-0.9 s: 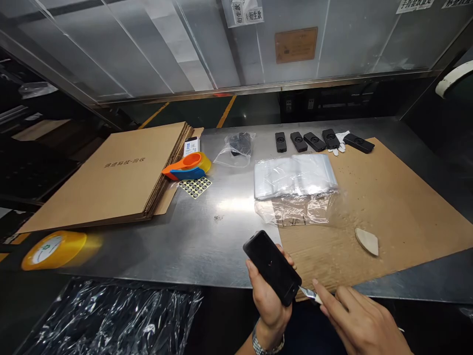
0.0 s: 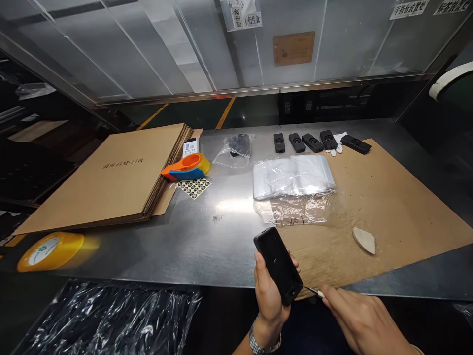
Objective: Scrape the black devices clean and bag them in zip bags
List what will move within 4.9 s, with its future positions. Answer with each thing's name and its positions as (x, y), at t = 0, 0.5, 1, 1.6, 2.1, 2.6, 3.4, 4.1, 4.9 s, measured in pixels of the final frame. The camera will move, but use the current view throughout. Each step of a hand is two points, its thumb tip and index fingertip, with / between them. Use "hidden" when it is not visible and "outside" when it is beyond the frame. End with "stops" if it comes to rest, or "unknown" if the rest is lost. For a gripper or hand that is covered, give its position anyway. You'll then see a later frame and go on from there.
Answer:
black plastic device shell: (278, 265) (292, 270) (304, 275) (317, 296) (317, 302) (314, 294) (299, 273) (299, 267) (306, 260)
cream utility knife: (319, 294) (330, 333) (321, 299) (330, 269) (340, 250) (337, 268) (346, 298) outside (336, 241)
right hand: (331, 302)/(322, 300) (316, 309)/(319, 340) (309, 304)/(321, 313) (316, 275)/(311, 255) (325, 249)/(321, 256) (321, 262)/(327, 279) (324, 297)/(314, 276) (312, 336)/(297, 328) (332, 230)/(325, 222)

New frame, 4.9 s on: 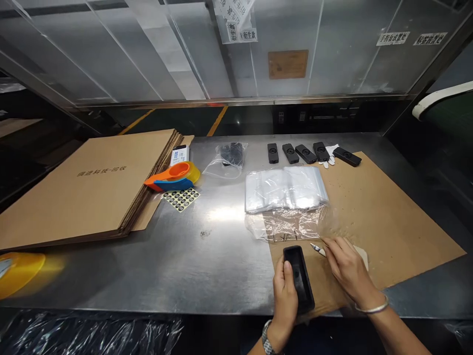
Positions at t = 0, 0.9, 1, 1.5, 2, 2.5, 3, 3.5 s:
black plastic device shell: (299, 280) (304, 276) (304, 276) (304, 276) (304, 276) (302, 274) (322, 311) (318, 309)
cream utility knife: (329, 257) (341, 263) stops
clear zip bag: hidden (304, 206) (305, 207) (307, 227) (302, 245) (285, 247) (302, 262) (303, 275)
left hand: (289, 261)/(290, 254) (301, 201)/(304, 203) (301, 200)/(303, 203) (308, 228)/(308, 234) (300, 249)/(298, 238) (278, 255)/(284, 250) (295, 267)/(299, 266) (309, 295)/(316, 285)
right hand: (325, 248)/(318, 239) (306, 204)/(304, 208) (309, 207)/(305, 211) (307, 228)/(311, 234) (312, 249)/(314, 255) (314, 279)/(316, 278) (328, 313)/(337, 330) (327, 305)/(320, 295)

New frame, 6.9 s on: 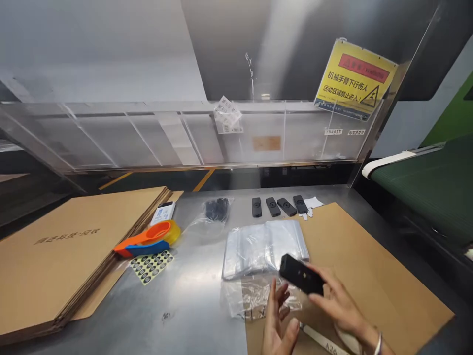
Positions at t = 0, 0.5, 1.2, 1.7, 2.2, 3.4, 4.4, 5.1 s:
black plastic device shell: (302, 276) outside outside outside outside outside outside outside
cream utility knife: (324, 341) (324, 341) (324, 341) (324, 341) (324, 341) (324, 341) outside outside
beige wedge-shaped pad: hidden (340, 329) outside outside outside (339, 333) (338, 341) (338, 341)
left hand: (289, 320)/(280, 286) outside/(280, 351) outside (248, 351)/(274, 329) outside outside outside outside/(258, 354)
right hand: (311, 291)/(307, 266) (340, 332)/(338, 316) outside outside outside (337, 332)/(339, 314) outside/(327, 348) outside

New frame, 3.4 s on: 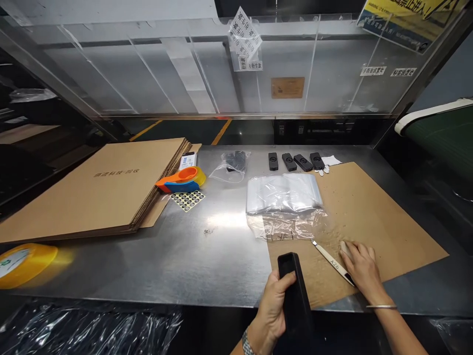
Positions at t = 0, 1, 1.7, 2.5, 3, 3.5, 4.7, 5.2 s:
black plastic device shell: (295, 294) (297, 304) (280, 281) (271, 277) (268, 276) (258, 278) (262, 277) (265, 280)
cream utility knife: (335, 264) (339, 264) (314, 332) (305, 332) (300, 333) (299, 326) (302, 305) (305, 311)
left hand: (299, 273)/(294, 264) (281, 264)/(304, 266) (262, 253)/(283, 251) (249, 257)/(260, 241) (246, 262)/(255, 242) (227, 278)/(239, 248) (237, 263)/(247, 246) (242, 257)/(255, 241)
right hand: (343, 251)/(345, 242) (338, 264)/(333, 259) (313, 335)/outside unknown

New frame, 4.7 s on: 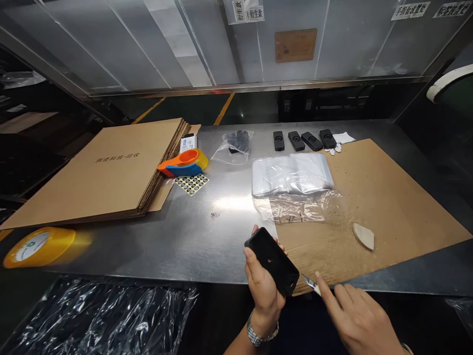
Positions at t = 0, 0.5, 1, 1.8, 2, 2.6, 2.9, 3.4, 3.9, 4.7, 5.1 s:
black plastic device shell: (272, 261) (276, 263) (276, 266) (280, 266) (280, 267) (293, 269) (307, 282) (319, 303) (320, 307) (315, 296) (316, 283)
cream utility knife: (316, 289) (320, 295) (321, 298) (322, 295) (322, 294) (340, 297) (316, 298) (330, 269) (337, 258) (344, 273) (335, 271)
left hand: (246, 248)/(255, 230) (251, 242)/(263, 225) (249, 248)/(261, 228) (258, 241)/(272, 229) (259, 243)/(270, 229) (276, 237)/(300, 247) (291, 243)/(311, 262) (306, 257)/(326, 279) (306, 259)/(332, 293) (297, 256)/(310, 255) (302, 266)/(307, 254)
right hand: (338, 300)/(318, 275) (330, 305)/(318, 280) (331, 306)/(319, 282) (330, 300)/(331, 309) (328, 298)/(330, 309) (321, 301)/(333, 313) (301, 313)/(319, 309) (313, 278)/(312, 262) (324, 254)/(330, 270) (326, 255)/(321, 261) (316, 263)/(316, 267)

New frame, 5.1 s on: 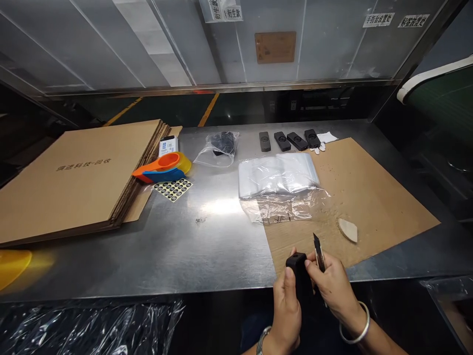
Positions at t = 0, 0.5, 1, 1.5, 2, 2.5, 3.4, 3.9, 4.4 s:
black plastic device shell: (299, 281) (292, 285) (288, 282) (289, 263) (298, 255) (297, 250) stops
cream utility knife: (321, 266) (328, 295) (327, 293) (330, 244) (335, 241) stops
clear zip bag: hidden hidden hidden hidden hidden hidden (294, 190) (296, 183) (305, 202)
left hand: (288, 265)/(295, 252) (274, 256)/(289, 249) (266, 255)/(279, 245) (277, 237)/(294, 242) (288, 233)/(284, 225) (273, 228)/(272, 216) (290, 186)/(290, 186) (288, 172)/(291, 173) (306, 204)/(305, 209)
right hand: (302, 261)/(303, 264) (311, 303)/(300, 268) (308, 296)/(302, 273) (320, 242)/(315, 232) (311, 221)/(306, 223) (296, 196)/(292, 192) (294, 186)/(293, 189) (302, 195)/(295, 192) (310, 208)/(311, 216)

